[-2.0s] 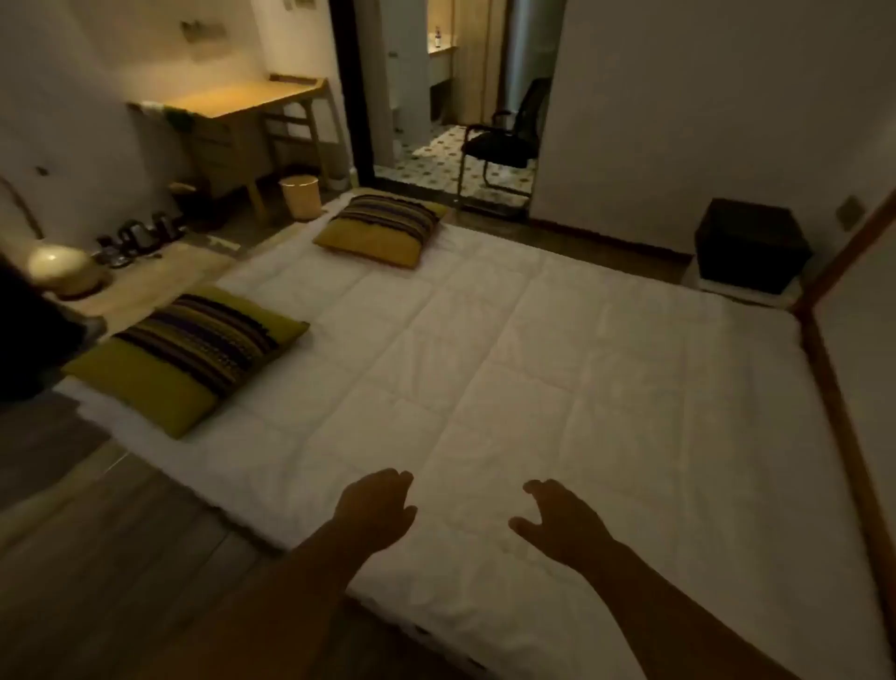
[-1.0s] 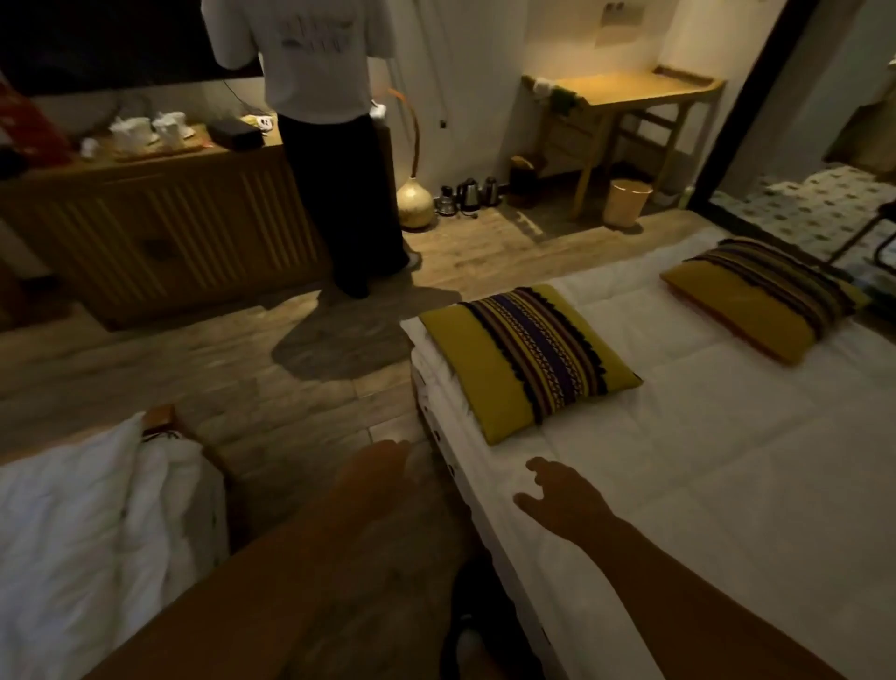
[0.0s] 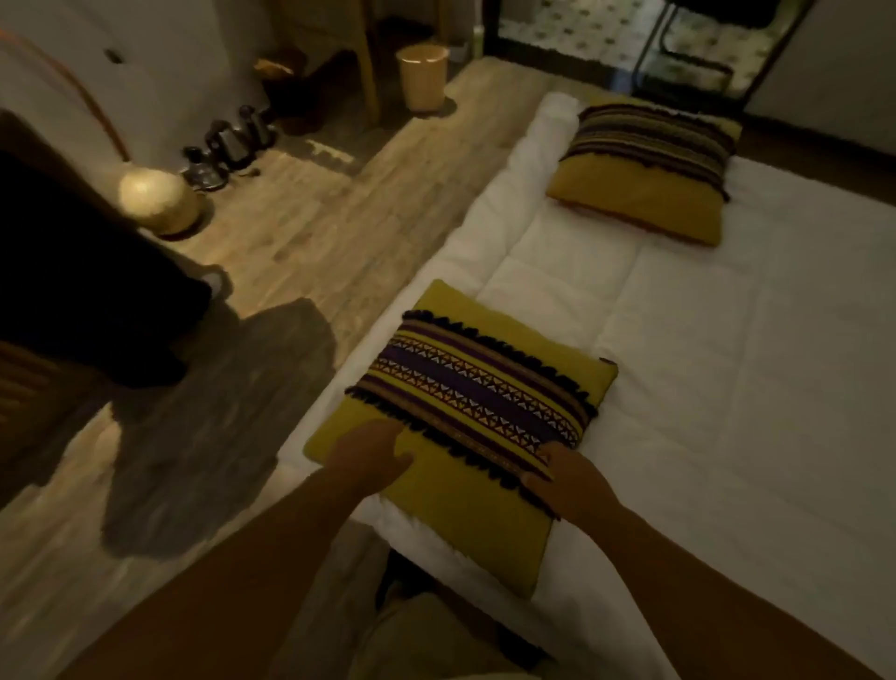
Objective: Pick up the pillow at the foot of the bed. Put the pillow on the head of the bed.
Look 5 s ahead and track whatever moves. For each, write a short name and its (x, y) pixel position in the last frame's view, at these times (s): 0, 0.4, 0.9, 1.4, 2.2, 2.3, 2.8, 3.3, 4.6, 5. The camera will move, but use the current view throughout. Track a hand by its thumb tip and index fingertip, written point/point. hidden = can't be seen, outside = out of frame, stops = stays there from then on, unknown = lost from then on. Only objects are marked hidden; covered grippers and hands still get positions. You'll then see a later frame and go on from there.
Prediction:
olive-yellow pillow with purple patterned band: (465, 402) (465, 402) (468, 404) (469, 407) (592, 398) (638, 416) (802, 543) outside outside outside
left hand: (414, 448)/(403, 424) (403, 381)/(402, 368) (412, 362)/(389, 349) (413, 366)/(407, 356) (512, 327)/(505, 302) (551, 336)/(542, 306) (692, 413)/(666, 355) outside outside outside
right hand: (522, 474)/(537, 459) (505, 452)/(531, 441) (537, 445)/(573, 454) (535, 441)/(553, 443) (713, 482)/(739, 493) (781, 528)/(811, 539) outside outside unknown

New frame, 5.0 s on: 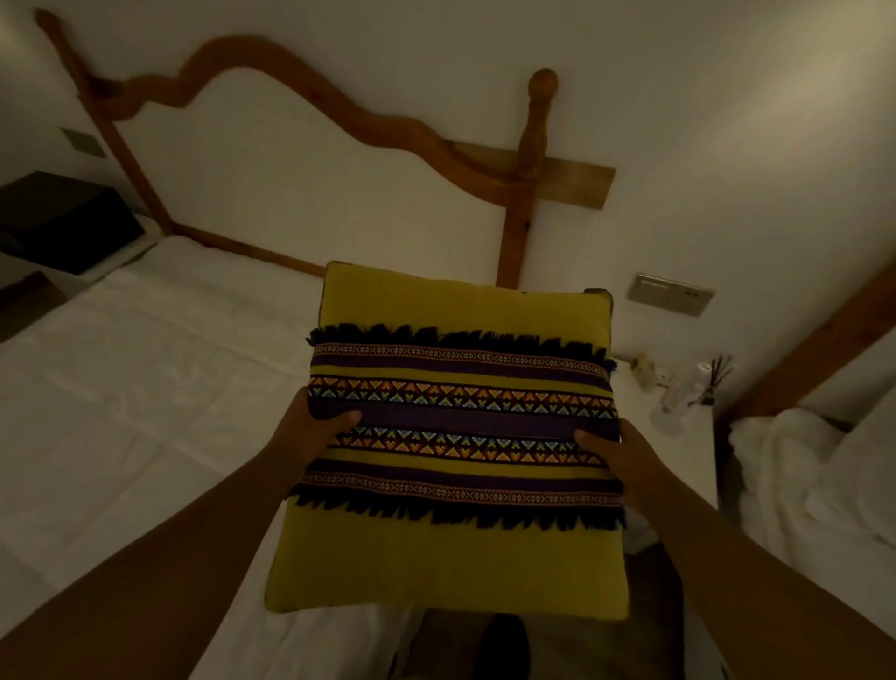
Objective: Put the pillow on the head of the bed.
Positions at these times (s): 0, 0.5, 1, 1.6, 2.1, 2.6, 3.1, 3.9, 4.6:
olive-yellow pillow with purple patterned band: (456, 425) (453, 364) (402, 347) (374, 366) (374, 368) (370, 363) (352, 365) (347, 379) (352, 382)
left hand: (362, 410)/(341, 387) (372, 369)/(351, 357) (342, 367)/(330, 363) (322, 386)/(315, 384) (319, 373)/(297, 378) (310, 379)/(291, 386) (297, 428)/(275, 447) (286, 435)/(238, 458) (307, 381)/(285, 373)
right hand: (571, 430)/(586, 424) (543, 366)/(555, 362) (476, 343)/(487, 340) (441, 365)/(455, 365) (442, 371)/(458, 375) (438, 359)/(448, 355) (388, 325)/(389, 320) (392, 350)/(406, 335) (420, 402)/(451, 399)

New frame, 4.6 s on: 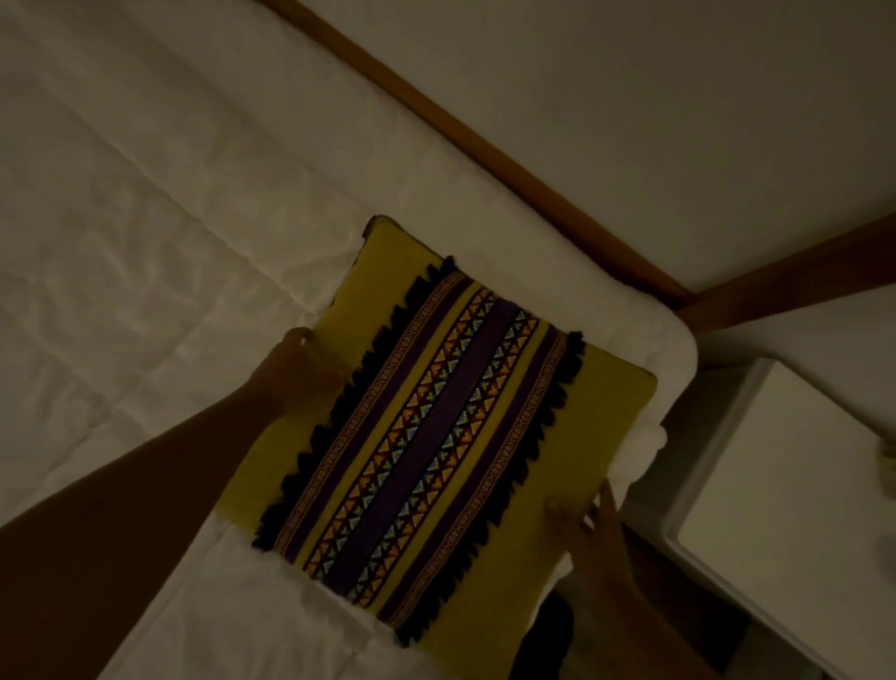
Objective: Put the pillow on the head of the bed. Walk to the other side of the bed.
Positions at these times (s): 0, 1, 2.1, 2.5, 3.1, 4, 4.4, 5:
olive-yellow pillow with purple patterned band: (434, 437) (508, 340) (641, 162) (623, 175) (615, 179) (615, 179) hidden hidden
left hand: (347, 374)/(308, 330) (397, 294)/(381, 247) (492, 160)/(490, 92) (505, 166)/(485, 106) (426, 340)/(394, 273) outside outside unknown
right hand: (551, 499)/(593, 471) (626, 423)/(641, 398) (700, 304)/(748, 276) (693, 306)/(733, 300) (595, 366)/(637, 349) outside unknown

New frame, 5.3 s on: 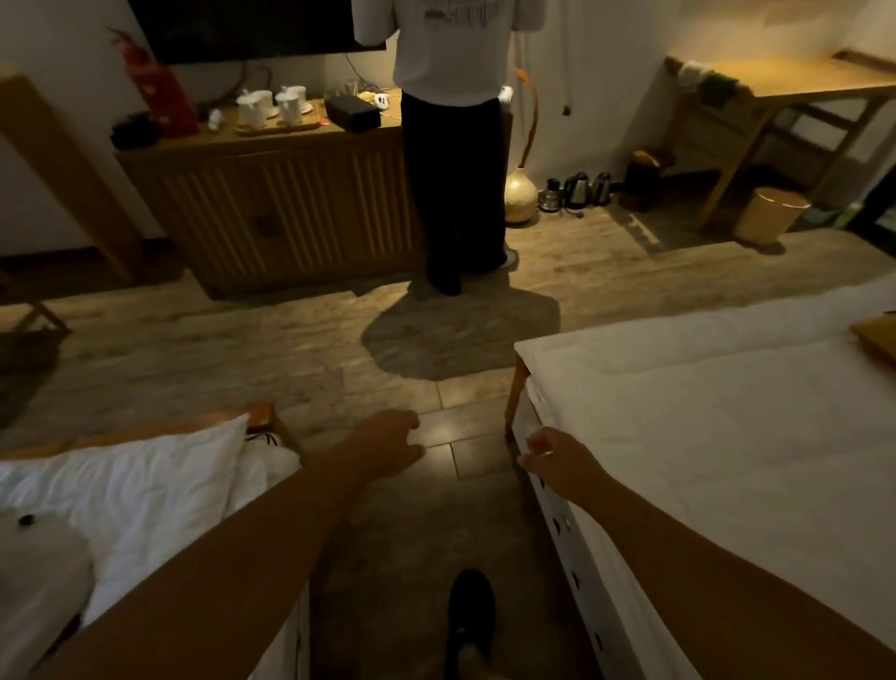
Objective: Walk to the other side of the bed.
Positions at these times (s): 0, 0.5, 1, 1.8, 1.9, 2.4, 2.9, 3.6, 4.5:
left hand: (423, 449)/(414, 423) (452, 295)/(449, 288) (488, 203)/(494, 201) (630, 162)/(634, 161) (648, 158)/(653, 158) (716, 138)/(726, 137) (771, 130)/(781, 130) outside outside
right hand: (518, 459)/(527, 443) (510, 305)/(519, 305) (526, 229)/(539, 234) (651, 183)/(659, 192) (666, 181)/(674, 190) (735, 156)/(738, 164) (793, 144)/(798, 154) outside outside

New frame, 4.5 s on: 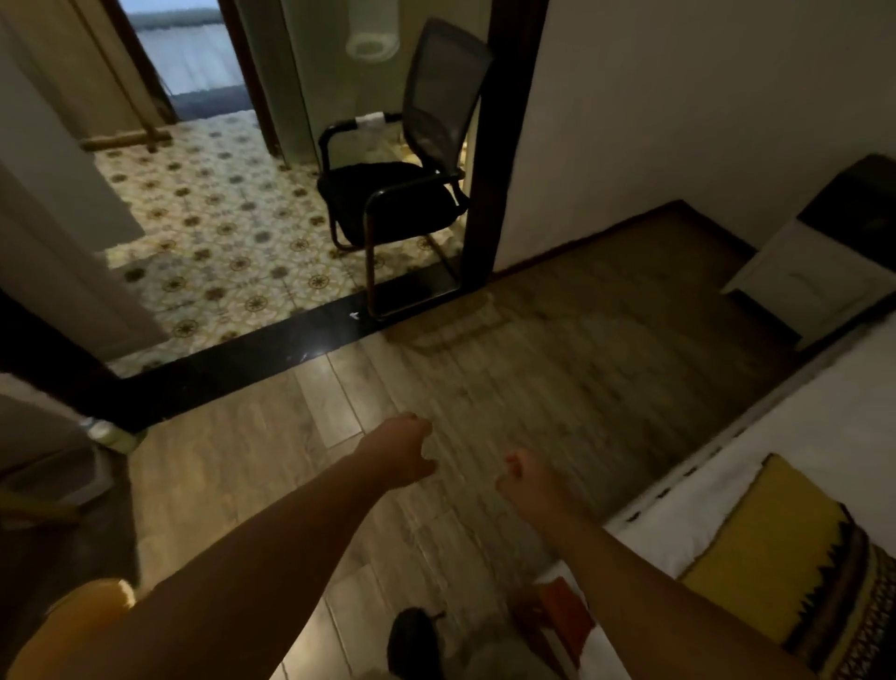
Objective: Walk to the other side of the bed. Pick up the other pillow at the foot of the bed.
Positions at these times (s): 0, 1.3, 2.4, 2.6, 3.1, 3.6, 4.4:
mustard-orange pillow with purple patterned band: (809, 582) (809, 582) (809, 582) (809, 582) (809, 582) (841, 647) (853, 656)
left hand: (439, 461)/(430, 427) (736, 331)/(737, 332) outside outside outside outside outside
right hand: (498, 476)/(501, 465) (763, 389)/(771, 400) (854, 589)/(852, 610) (855, 636)/(847, 648) outside outside outside

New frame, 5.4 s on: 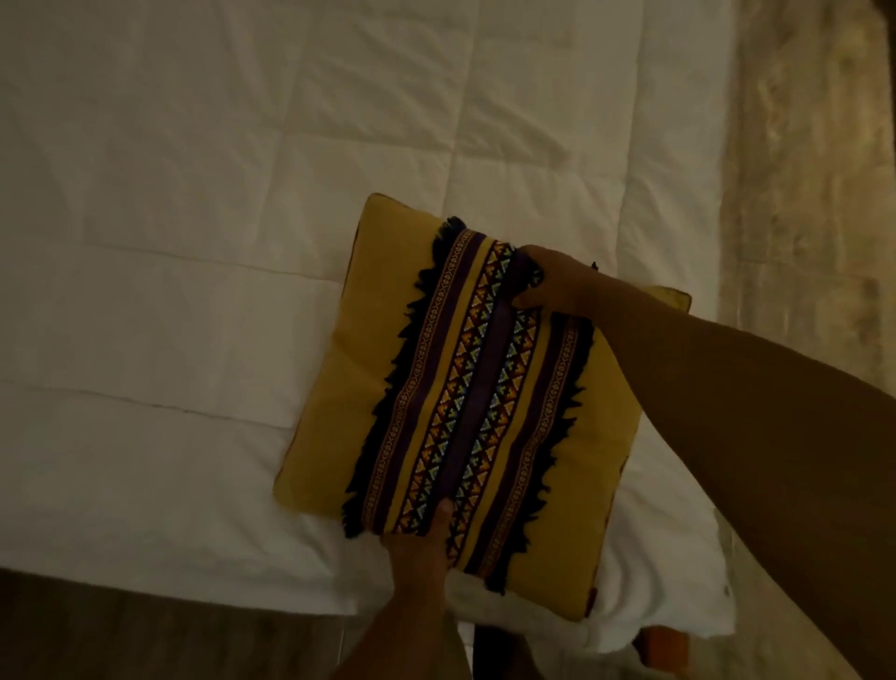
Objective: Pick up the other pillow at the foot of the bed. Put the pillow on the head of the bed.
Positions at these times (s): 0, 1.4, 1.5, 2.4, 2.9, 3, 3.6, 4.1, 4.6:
mustard-orange pillow with purple patterned band: (473, 400) (471, 394) (475, 394) (479, 394) (491, 380) (483, 374) (375, 334) (77, 575) outside
left hand: (447, 498)/(391, 508) (368, 349)/(301, 308) (373, 339)/(314, 297) (394, 363)/(378, 354) (348, 359)/(334, 331) (315, 355)/(308, 321) outside/(11, 241) unknown
right hand: (512, 300)/(510, 261) (582, 434)/(628, 422) (583, 432)/(628, 420) (587, 422)/(597, 409) (669, 388)/(669, 354) (685, 377)/(685, 336) (844, 327)/(798, 215) (514, 341)/(481, 219) outside

